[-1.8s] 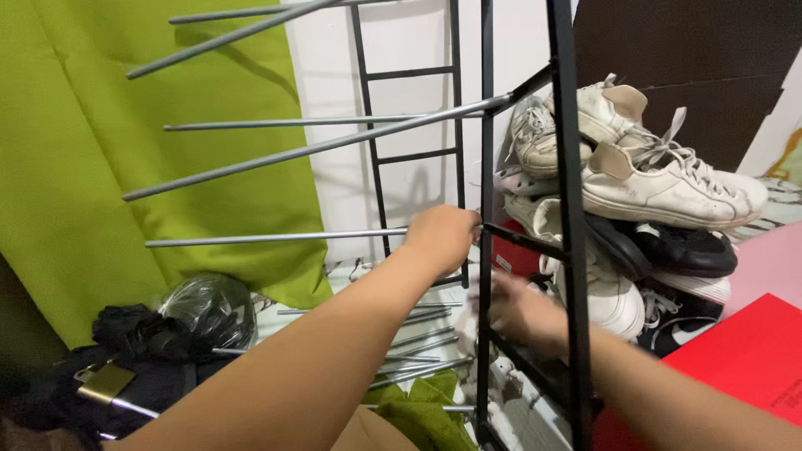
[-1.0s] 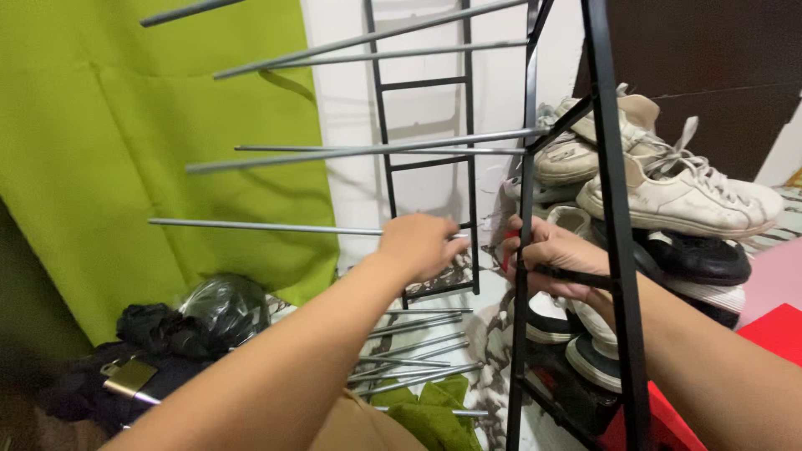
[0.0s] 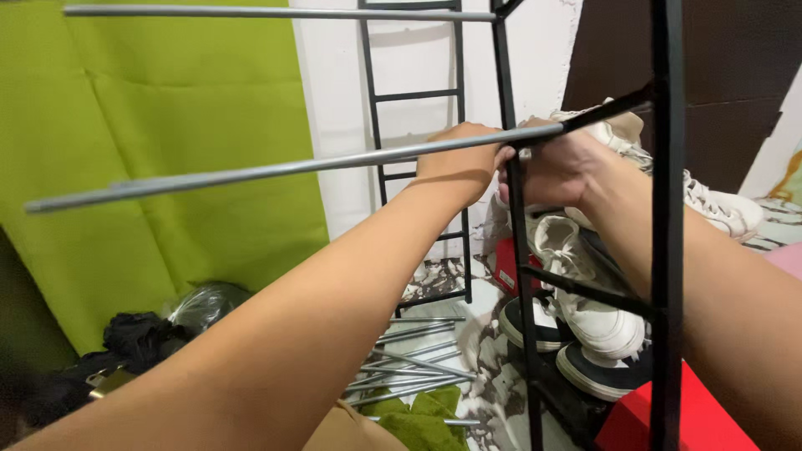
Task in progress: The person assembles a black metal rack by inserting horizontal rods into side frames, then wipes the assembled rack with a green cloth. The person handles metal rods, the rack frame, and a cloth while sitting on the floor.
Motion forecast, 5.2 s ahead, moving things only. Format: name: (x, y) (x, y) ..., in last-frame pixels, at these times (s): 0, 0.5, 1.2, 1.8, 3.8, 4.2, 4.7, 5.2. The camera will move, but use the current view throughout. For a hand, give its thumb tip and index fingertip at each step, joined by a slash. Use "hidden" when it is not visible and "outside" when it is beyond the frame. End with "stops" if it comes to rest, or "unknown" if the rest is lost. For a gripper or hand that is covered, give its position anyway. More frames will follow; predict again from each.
black metal rack side frame: (589, 213) (567, 208) (580, 199) (566, 200) (550, 200) (565, 188) (627, 174) (616, 161)
silver metal rod: (313, 168) (314, 185) (334, 150) (324, 157) hidden hidden hidden hidden
silver metal rod: (301, 167) (301, 167) (330, 187) (287, 197) hidden hidden hidden hidden
silver metal rod: (125, 31) (125, 31) hidden hidden outside outside outside outside
silver metal rod: (309, 59) (309, 59) (309, 59) (309, 59) (309, 59) (309, 59) (309, 59) (340, 47)
left hand: (508, 150)/(492, 162) (482, 178)/(438, 181) (537, 146)/(528, 137) (531, 153)/(502, 144) outside outside outside (524, 1)/outside
right hand: (513, 124)/(502, 136) (518, 124)/(511, 132) (550, 101)/(537, 111) (604, 86)/(582, 121) outside outside outside outside

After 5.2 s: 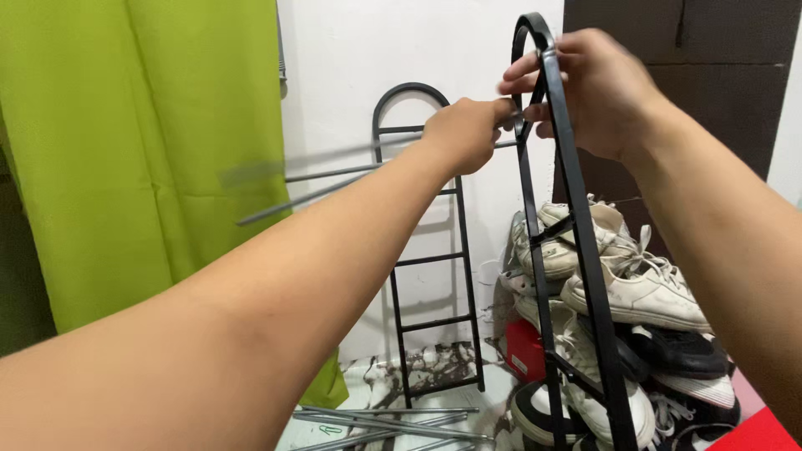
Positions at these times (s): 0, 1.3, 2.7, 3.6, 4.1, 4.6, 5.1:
black metal rack side frame: (561, 244) (603, 231) (550, 228) (511, 229) (508, 234) (595, 222) (532, 226)
silver metal rod: (363, 148) (340, 122) (298, 160) (261, 170) (255, 171) (145, 196) (409, 286)
silver metal rod: (363, 178) (351, 139) (294, 169) (256, 182) (253, 185) (147, 210) (401, 288)
silver metal rod: (370, 167) (346, 126) (304, 164) (267, 173) (261, 173) (151, 200) (409, 290)
left hand: (489, 134)/(504, 111) (513, 124)/(506, 111) (462, 129)/(452, 136) (430, 149)/(421, 152) (430, 158)/(419, 162) (377, 146)/(357, 153) (444, 234)/(435, 229)
right hand: (554, 58)/(521, 82) (528, 119)/(530, 100) (470, 105)/(469, 141) (435, 112)/(449, 153) (434, 121)/(448, 162) (525, 109)/(518, 144) (469, 185)/(464, 211)

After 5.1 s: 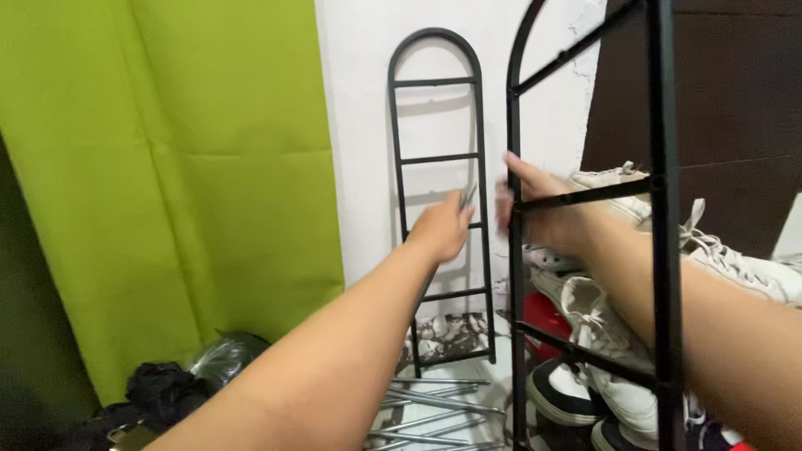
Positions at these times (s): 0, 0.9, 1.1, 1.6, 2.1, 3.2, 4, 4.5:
black metal rack side frame: (589, 207) (458, 266) (418, 266) (437, 281) (433, 281) (384, 227) (421, 204) (412, 207)
green cloth: hidden (411, 433) (411, 433) outside outside (434, 91) (389, 22) (419, 68)
left hand: (475, 211)/(463, 206) (417, 186)/(436, 187) (387, 170)/(402, 169) (418, 209)/(430, 235) (379, 193)/(390, 233) (347, 42)/(338, 58) outside/(372, 34) outside/(376, 33)
right hand: (512, 155)/(505, 187) (497, 204)/(487, 216) (512, 266)/(507, 270) outside (501, 425)/(507, 443) (494, 11)/(491, 10) (376, 1)/outside (422, 52)/(407, 6)

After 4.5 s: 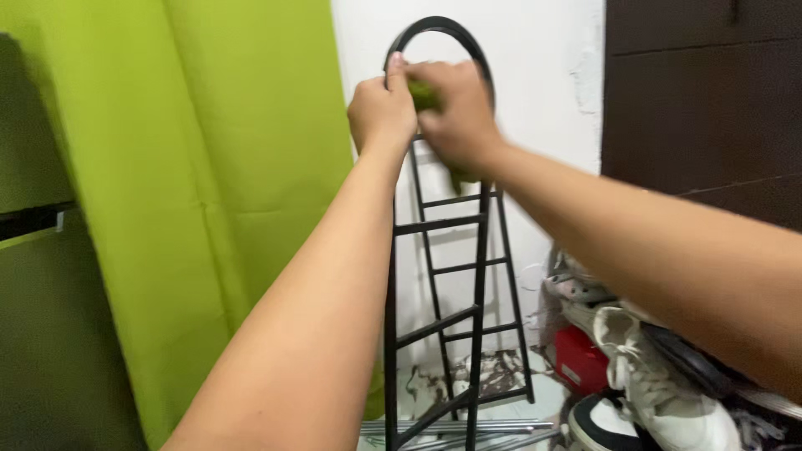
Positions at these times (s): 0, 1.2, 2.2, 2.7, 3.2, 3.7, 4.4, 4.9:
black metal rack side frame: (439, 232) (445, 235) (438, 244) (421, 242) (438, 245) (460, 219) (465, 229) (462, 220)
green cloth: (439, 119) (469, 84) (473, 143) (461, 183) (485, 236) (454, 133) (484, 215) (506, 213)
left hand: (392, 54)/(403, 95) (406, 43)/(406, 57) (383, 88)/(383, 98) (382, 48)/(381, 54) (398, 35)/(403, 33) (412, 92)/(407, 95) (410, 159)/(410, 147) (413, 157)/(414, 140)
right hand: (441, 106)/(427, 74) (435, 46)/(434, 9) (438, 89)/(449, 63) (449, 130)/(449, 135) (468, 177)/(474, 170) (451, 132)/(441, 74) (496, 233)/(480, 185) (511, 229)/(497, 186)

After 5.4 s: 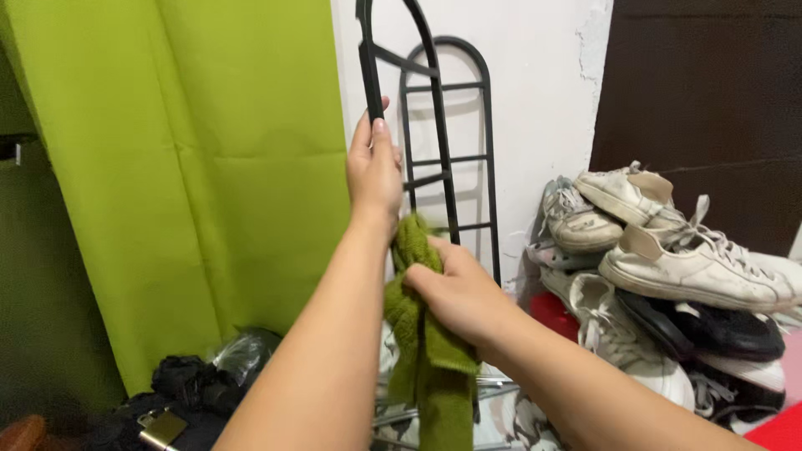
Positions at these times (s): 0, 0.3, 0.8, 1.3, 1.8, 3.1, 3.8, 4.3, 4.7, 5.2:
black metal rack side frame: (426, 213) (442, 214) (443, 227) (443, 226) (437, 235) (436, 245) (436, 244) (434, 235) (437, 224) (436, 221)
green cloth: (429, 332) (419, 342) (428, 373) (439, 351) (471, 341) (489, 256) (481, 199) (476, 202) (470, 200) (467, 274)
left hand: (384, 124)/(393, 105) (392, 134)/(414, 128) (380, 142)/(402, 141) (383, 144)/(404, 142) (376, 146)/(398, 143) (379, 148)/(404, 149) (379, 149)/(405, 150) (376, 154)/(400, 155) (381, 153)/(403, 156) (393, 228)/(396, 223)
right hand: (415, 264)/(399, 241) (410, 270)/(402, 248) (434, 326)/(414, 285) (460, 331)/(424, 289) (483, 283)/(475, 278) (499, 211)/(495, 210) (483, 162)/(484, 167) (485, 168)/(478, 176) (476, 171)/(471, 170) (487, 261)/(476, 256)

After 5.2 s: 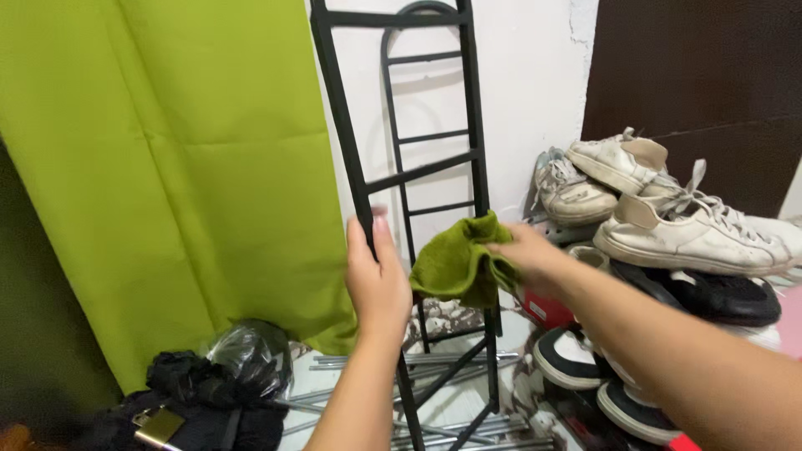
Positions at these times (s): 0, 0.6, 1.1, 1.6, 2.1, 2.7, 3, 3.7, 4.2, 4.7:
black metal rack side frame: (426, 207) (422, 217) (431, 232) (435, 234) (420, 236) (434, 209) (435, 200) (407, 225) (419, 234) (411, 243)
green cloth: (461, 259) (465, 286) (472, 284) (443, 345) (518, 320) (470, 281) (464, 278) (407, 421) (427, 373) (465, 440)
left hand: (378, 216)/(382, 210) (352, 228)/(379, 250) (363, 227)/(391, 242) (362, 231)/(394, 255) (349, 220)/(377, 242) (399, 221)/(422, 246) (399, 226)/(421, 253) (345, 250)/(380, 284) (376, 267)/(386, 303) (370, 265)/(379, 304)
right hand: (482, 245)/(470, 240) (473, 303)/(471, 257) (486, 301)/(463, 253) (433, 339)/(411, 303) (540, 306)/(539, 290) (462, 234)/(456, 237) (468, 236)/(462, 236) (411, 386)/(399, 348) (437, 373)/(414, 340) (478, 424)/(460, 407)

